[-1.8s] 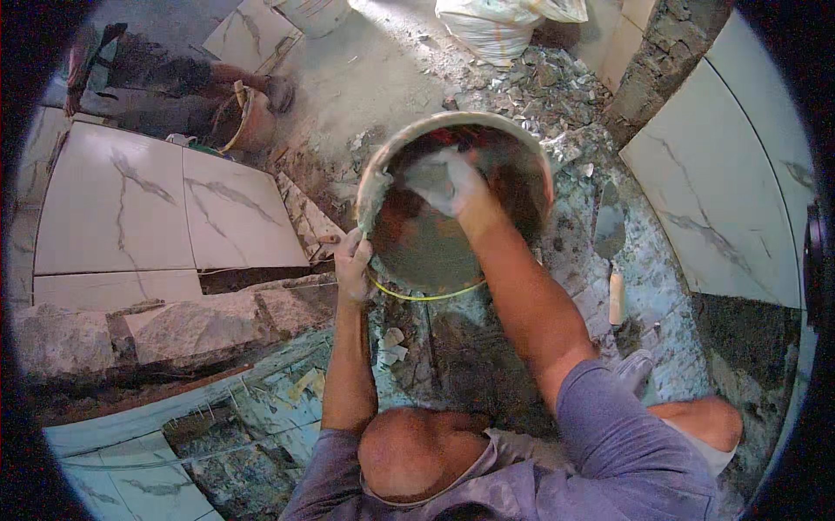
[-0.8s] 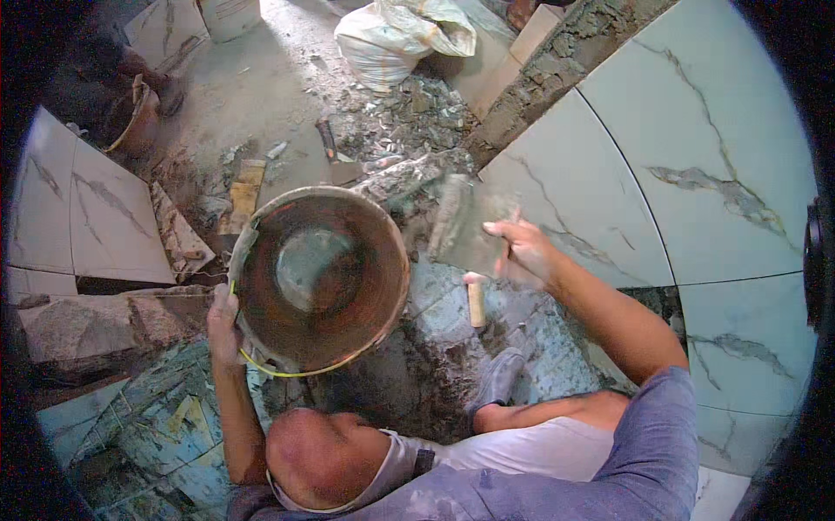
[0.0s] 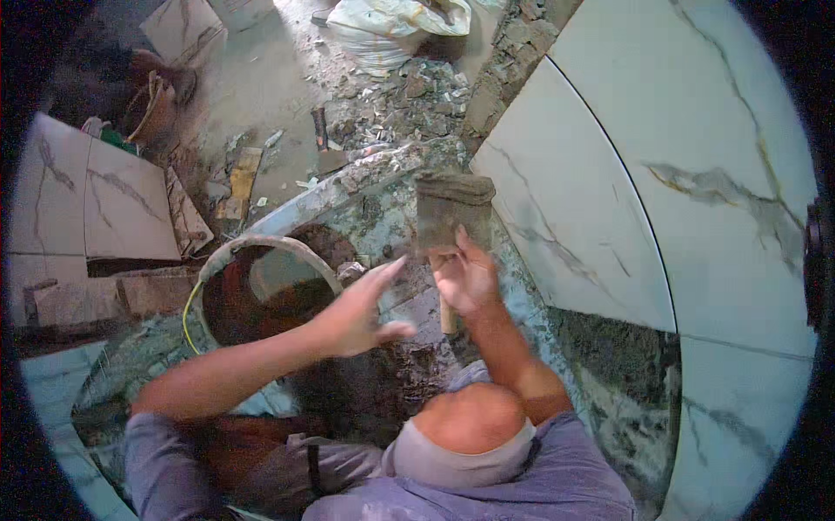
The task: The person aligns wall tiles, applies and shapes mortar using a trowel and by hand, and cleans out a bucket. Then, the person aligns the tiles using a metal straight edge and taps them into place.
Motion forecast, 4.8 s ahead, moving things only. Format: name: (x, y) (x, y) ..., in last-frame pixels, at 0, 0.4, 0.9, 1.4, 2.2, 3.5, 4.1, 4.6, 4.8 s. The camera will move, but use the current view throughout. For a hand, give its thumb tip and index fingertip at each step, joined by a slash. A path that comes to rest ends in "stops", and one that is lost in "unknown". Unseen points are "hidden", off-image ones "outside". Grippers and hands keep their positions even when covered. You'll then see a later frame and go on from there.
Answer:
square tile offcut used as a scraper: (454, 214) (443, 202) (463, 158) (490, 159) (493, 158) (470, 142) (477, 151) stops
left hand: (412, 327)/(404, 269) (440, 212)/(446, 230) (473, 173)/(457, 155) (504, 183)/(482, 155) (492, 193)/(486, 154) (457, 165)/(464, 139) (467, 175)/(473, 147) stops
right hand: (464, 230)/(447, 223) (460, 229)/(443, 230) (476, 261)/(480, 253) (477, 276)/(483, 266) (467, 275)/(476, 261) (469, 275)/(477, 261) (474, 280)/(478, 267) stops

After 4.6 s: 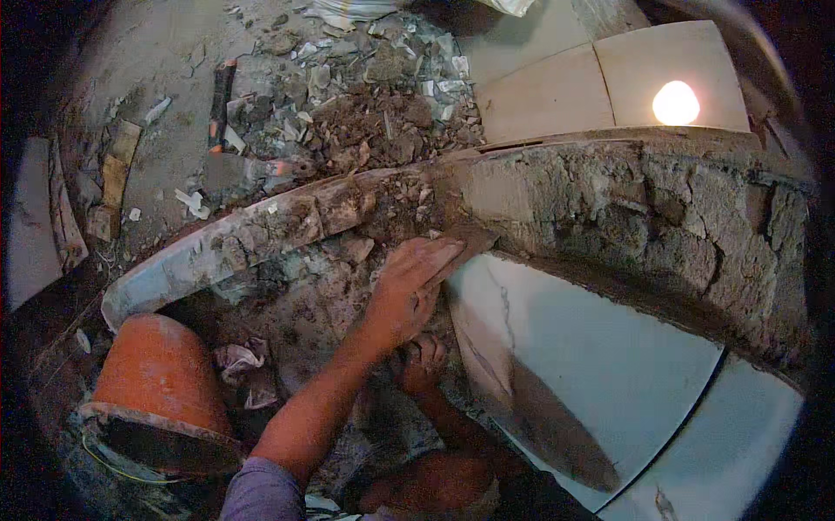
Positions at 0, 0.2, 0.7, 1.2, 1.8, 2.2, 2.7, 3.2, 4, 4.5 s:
square tile offcut used as a scraper: (463, 250) (465, 250) (460, 251) (461, 247) (449, 264) (421, 261) (473, 270) (473, 239) (449, 254) (479, 256)
left hand: (432, 281)/(459, 246) (434, 281)/(462, 244) (433, 265)/(466, 241) (449, 297)/(452, 237) (421, 307)/(445, 254) (395, 274)/(435, 246) (470, 308)/(486, 254) (428, 242)/(477, 238) (420, 266)/(459, 241) (456, 278)/(490, 250)

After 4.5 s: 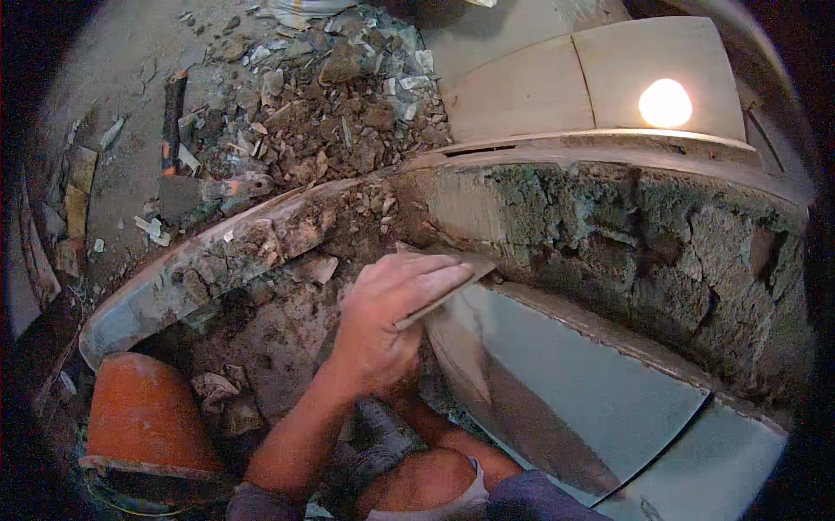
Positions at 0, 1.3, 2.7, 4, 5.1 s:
square tile offcut used as a scraper: (447, 280) (492, 287) (403, 275) (282, 341) (415, 475)
left hand: (424, 304)/(459, 274) (466, 303)/(492, 283) (396, 295)/(429, 269) (290, 327)/(251, 297) (456, 465)/(454, 445)
right hand: (371, 365)/(378, 358) (370, 363)/(378, 354) (373, 367)/(381, 360) (371, 362)/(382, 356) (381, 497)/(393, 488)

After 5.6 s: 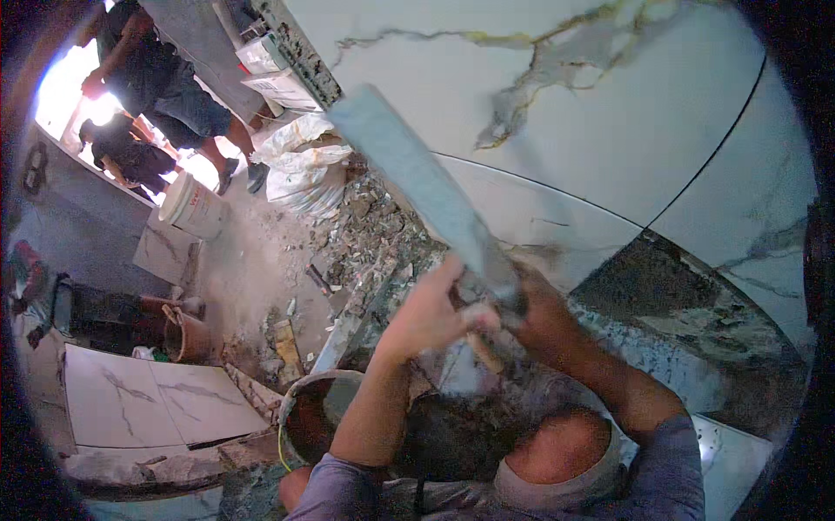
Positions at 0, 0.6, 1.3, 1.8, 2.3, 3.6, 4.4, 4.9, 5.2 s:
square tile offcut used as a scraper: (426, 317) (411, 329) stops
trowel with wooden handle: (475, 341) (475, 341) (475, 341) (475, 341) hidden hidden (458, 314) (458, 328) (454, 330)
long metal straight edge: (428, 193) (356, 149) (361, 161) (363, 141) (373, 154) (373, 157) (373, 157) (375, 153) (379, 153)
left hand: (487, 305)/(473, 268) (361, 161)/(356, 151) (367, 163)/(360, 151) (378, 146)/(365, 141) (375, 142)/(360, 132) (374, 145)/(361, 137) (377, 147)/(359, 131) (382, 144)/(367, 136) (383, 143)/(370, 135)
right hand: (499, 317)/(511, 270) (482, 280)/(498, 233) (476, 289)/(481, 261) (474, 290)/(479, 265) (451, 313)/(455, 283) (458, 319)/(456, 290) (457, 314)/(460, 299) (465, 355)/(477, 342) (469, 353)/(470, 347)

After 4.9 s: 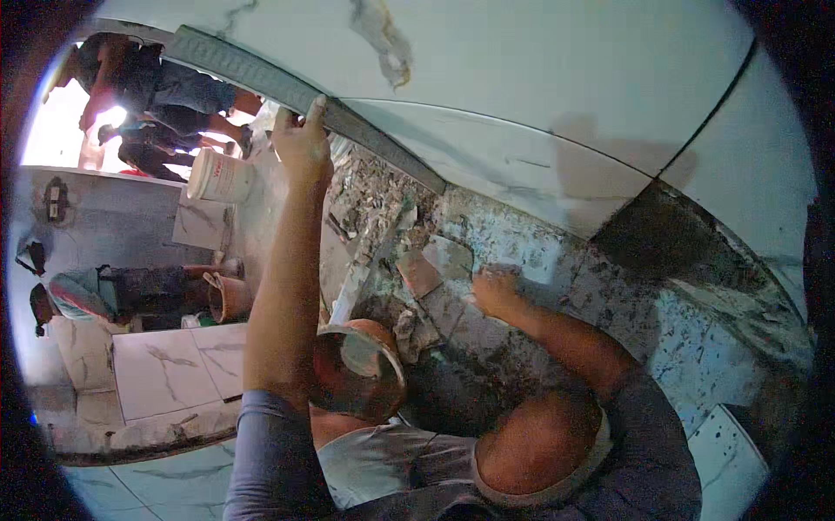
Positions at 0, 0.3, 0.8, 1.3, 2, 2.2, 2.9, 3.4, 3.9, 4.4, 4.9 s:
trowel with wooden handle: (467, 270) (467, 270) (464, 270) (452, 284) (440, 242) (438, 255) (440, 240) (448, 243) (467, 261) (467, 258) (457, 263)
long metal straight edge: (320, 109) (322, 110) (312, 110) (232, 185) (236, 224) (238, 225) (245, 220) (262, 213) (282, 196) (275, 195) (260, 189)
left hand: (323, 100)/(310, 95) (321, 99)/(310, 94) (306, 101)/(295, 95) (221, 180)/(208, 167) (225, 227)/(206, 214) (220, 231)/(198, 220) (228, 227)/(205, 213) (246, 219)/(231, 209) (245, 199)/(234, 187) (239, 197)/(230, 186) (248, 186)/(244, 174)
right hand: (470, 300)/(485, 286) (477, 297)/(479, 290) (473, 294)/(476, 291) (475, 292)/(464, 280) (454, 240)/(438, 235) (454, 244)/(442, 240) (452, 242)/(438, 236) (461, 243)/(450, 235) (482, 258)/(469, 249) (480, 253)/(464, 243) (473, 258)/(461, 250)

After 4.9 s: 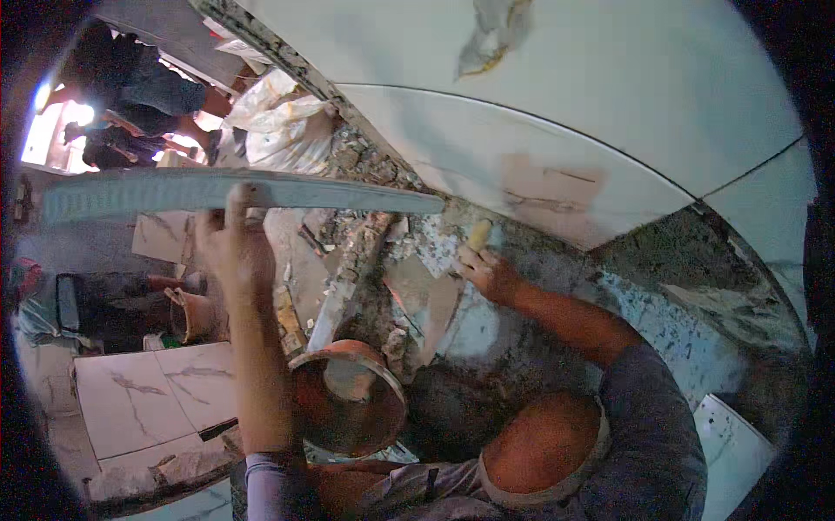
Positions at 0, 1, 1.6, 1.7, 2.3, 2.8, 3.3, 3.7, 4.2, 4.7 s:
trowel with wooden handle: (455, 277) (460, 297) (455, 303) (463, 299) (469, 295) (469, 292) (469, 293) (466, 294) (477, 277) (476, 284)
long metal straight edge: (248, 190) (319, 84) (328, 90) (330, 93) (331, 95) (329, 97) stops
left hand: (235, 185)/(228, 171) (329, 79)/(314, 77) (336, 78)/(316, 70) (334, 79)/(318, 71) (339, 88)/(324, 80) (337, 88)/(321, 83) (325, 94)/(313, 98) (325, 92)/(318, 97) (327, 91)/(313, 89) (330, 91)/(317, 87)
right hand: (471, 272)/(458, 264) (479, 292)/(468, 277) (475, 301)/(460, 290) (479, 299)/(470, 290) (484, 292)/(478, 286) (483, 292)/(477, 282) (482, 295)/(478, 285) (479, 295)/(477, 286) (489, 279)/(483, 271) (489, 279)/(480, 272)

